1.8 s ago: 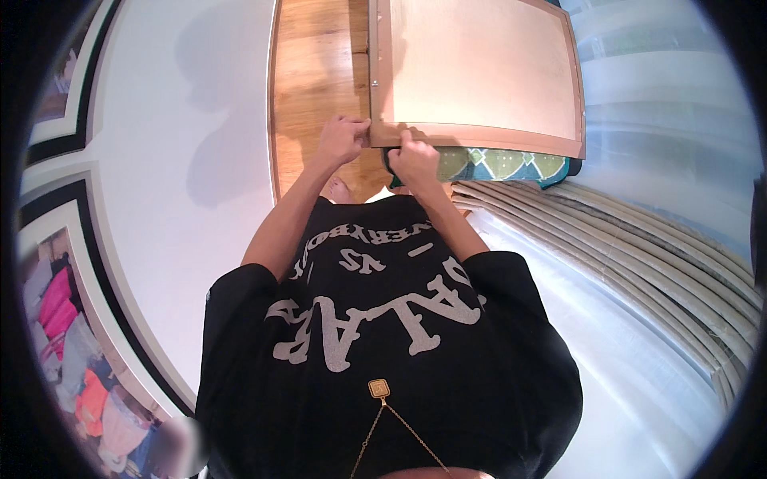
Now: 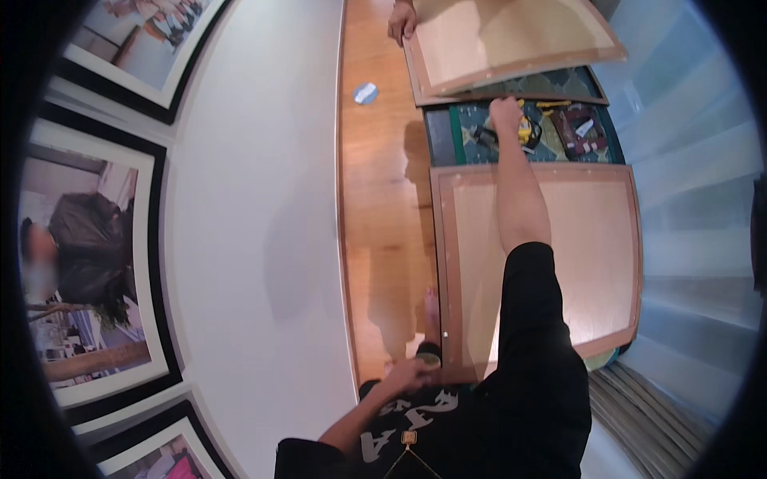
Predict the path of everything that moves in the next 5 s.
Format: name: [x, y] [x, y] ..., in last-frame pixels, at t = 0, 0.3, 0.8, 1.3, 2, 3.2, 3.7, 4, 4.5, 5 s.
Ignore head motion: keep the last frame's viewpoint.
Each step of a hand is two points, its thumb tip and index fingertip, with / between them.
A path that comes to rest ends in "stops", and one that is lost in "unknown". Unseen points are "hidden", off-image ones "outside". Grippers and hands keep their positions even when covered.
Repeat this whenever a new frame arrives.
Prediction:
roll of brown tape: [428, 356] [429, 357] [430, 359] [430, 363] [432, 362] hidden hidden hidden [509, 301] [518, 300]
yellow utility knife: hidden [545, 170] [473, 374] [452, 371] [453, 368] [461, 369] [459, 364] [458, 377] [606, 344] [627, 324]
left hand: [428, 380]/[437, 366] [432, 373]/[443, 359] [432, 360]/[447, 344] [434, 361]/[449, 344] [434, 360]/[449, 344] [416, 372]/[453, 355] [414, 371]/[451, 355] [415, 368]/[449, 356] [501, 316]/[529, 300] [528, 349]/[529, 336]
right hand: [499, 98]/[503, 102] [542, 176]/[549, 167] [467, 373]/[473, 364] [447, 373]/[456, 363] [449, 370]/[455, 365] [457, 368]/[465, 354] [455, 367]/[464, 351] [451, 378]/[461, 372] [605, 336]/[609, 329] [625, 325]/[627, 321]

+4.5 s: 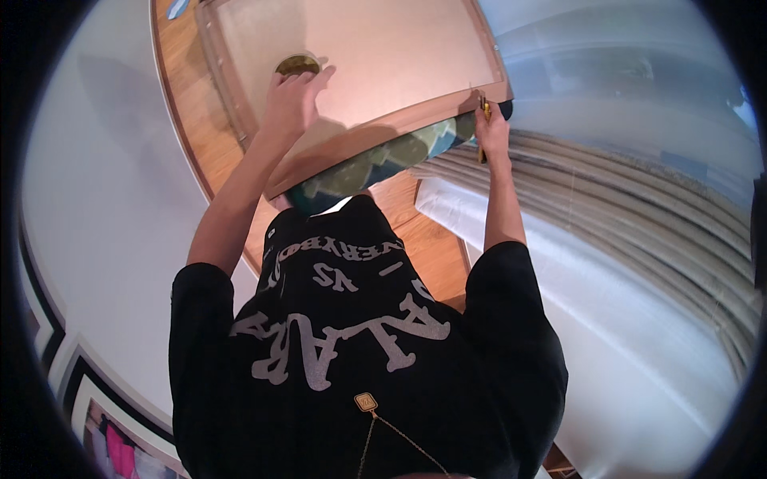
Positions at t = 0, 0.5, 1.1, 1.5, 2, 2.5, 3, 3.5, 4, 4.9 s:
yellow utility knife: [483, 120] [508, 100] [508, 106] [515, 115] [395, 15] [404, 24] stops
left hand: [306, 98]/[331, 66] [371, 137]/[366, 122] [367, 141]/[362, 137] [360, 159]/[356, 139] [273, 6]/outside [264, 98]/[252, 84] [251, 228]/[244, 229] [230, 223]/[228, 221] [187, 168]/[184, 170] [172, 18]/[168, 22]
right hand: [478, 110]/[482, 104] [504, 101]/[506, 98] [504, 108]/[506, 106] [512, 120]/[510, 103] [393, 31]/[404, 8] [367, 133]/[373, 126] [386, 238]/[385, 237] [358, 243]/[357, 243] [300, 191]/[299, 196] [240, 45]/[243, 51]

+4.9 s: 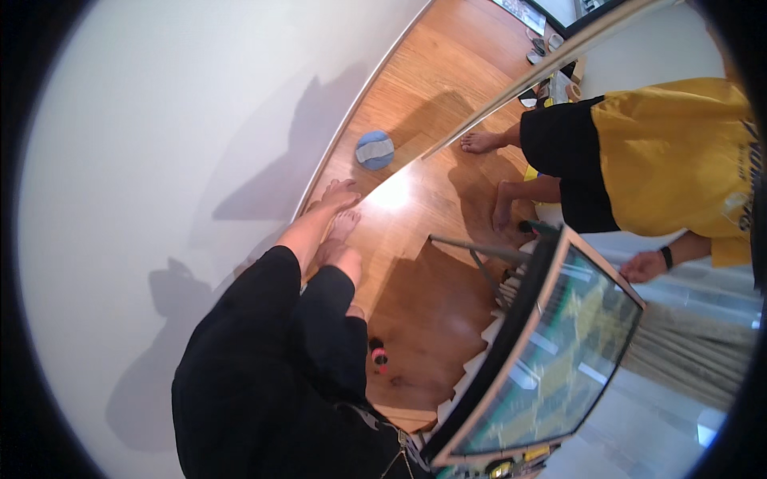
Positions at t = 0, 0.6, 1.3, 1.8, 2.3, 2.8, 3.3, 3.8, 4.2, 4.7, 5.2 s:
blue and gray cloth pad: [374, 150] [368, 150] [324, 373] outside outside outside outside outside outside outside outside
left hand: [358, 197]/[350, 181] [368, 164]/[363, 154] [317, 362]/[327, 363] outside/[357, 468] outside outside outside outside outside outside outside
right hand: [386, 386]/[382, 386] [395, 359]/[391, 360] [346, 432]/[350, 415] outside outside outside outside outside outside outside outside

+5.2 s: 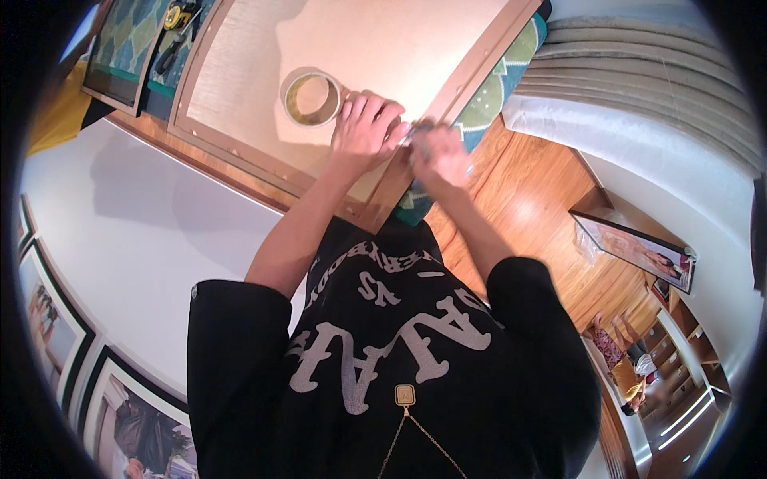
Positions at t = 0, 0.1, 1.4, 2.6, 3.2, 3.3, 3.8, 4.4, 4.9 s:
roll of brown tape: [313, 98] [313, 98] [313, 98] [359, 231] [301, 231] [285, 222] [180, 189] outside outside
blue and gray cloth pad: [431, 150] [410, 186] [446, 129] [441, 32] stops
left hand: [406, 126]/[399, 113] [405, 124]/[399, 111] [401, 120]/[395, 112] [345, 203]/[346, 206] [230, 218]/[223, 226] [202, 187]/[194, 193] [133, 42]/[132, 37] outside outside
right hand: [417, 146]/[417, 141] [394, 179]/[394, 176] [432, 122]/[427, 112] [367, 264]/[360, 235] [321, 255]/[323, 223] [304, 245]/[310, 218] [183, 227]/[189, 195] outside outside

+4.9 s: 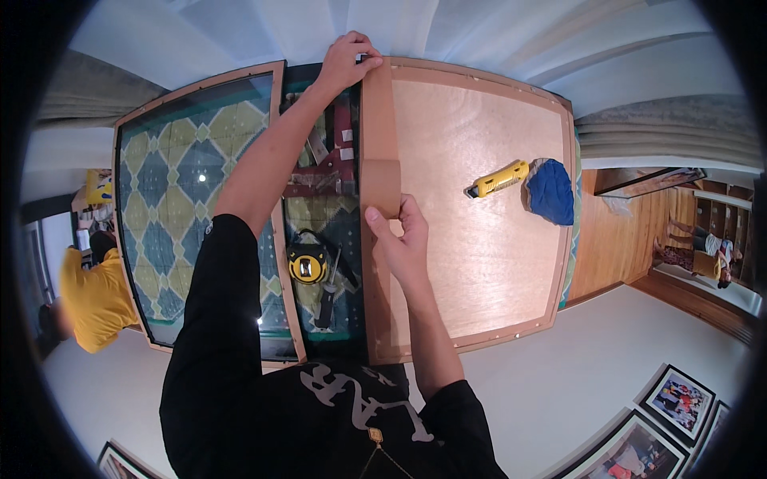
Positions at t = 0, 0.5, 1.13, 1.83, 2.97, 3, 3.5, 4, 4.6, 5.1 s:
roll of brown tape: [381, 189] [378, 189] [379, 190] [382, 315] [386, 386] [386, 387] [384, 384] hidden hidden [374, 352]
left hand: [380, 61]/[376, 53] [382, 60]/[380, 55] [410, 55]/[397, 49] [413, 43]/[393, 46] unknown
right hand: [368, 210]/[376, 201] [362, 212]/[373, 200] [367, 210]/[372, 208] [370, 340]/[379, 323] [376, 387]/[374, 383] [376, 386]/[375, 383] [372, 383]/[371, 381] [368, 373]/[368, 371] [362, 367]/[357, 361] [494, 166]/[482, 145]

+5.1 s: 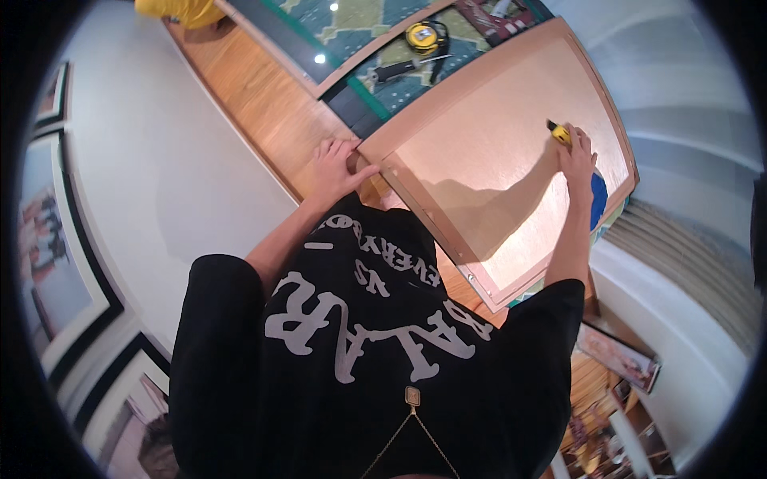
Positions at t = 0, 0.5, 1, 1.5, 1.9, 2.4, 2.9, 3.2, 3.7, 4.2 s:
roll of brown tape: [356, 164] [357, 162] [361, 166] [364, 166] [362, 167] [438, 149] [467, 161] stops
yellow utility knife: [560, 133] [407, 158] [371, 169] [369, 168] [385, 189] [478, 203] [507, 234] [509, 236] [509, 239] [507, 244]
left hand: [375, 166]/[360, 145] [365, 163]/[360, 147] [368, 167]/[365, 146] [368, 167]/[366, 146] [368, 168]/[365, 146] [452, 183]/[467, 154] [371, 140]/[376, 128] [374, 134]/[374, 128] [491, 50]/[488, 43] [546, 20]/[548, 13]
right hand: [565, 147]/[571, 126] [414, 175]/[420, 144] [389, 181]/[392, 160] [390, 180]/[392, 158] [408, 204]/[406, 181] [482, 200]/[487, 196] [503, 227]/[510, 224] [501, 227]/[507, 227] [495, 236]/[496, 238] [493, 244]/[491, 248]

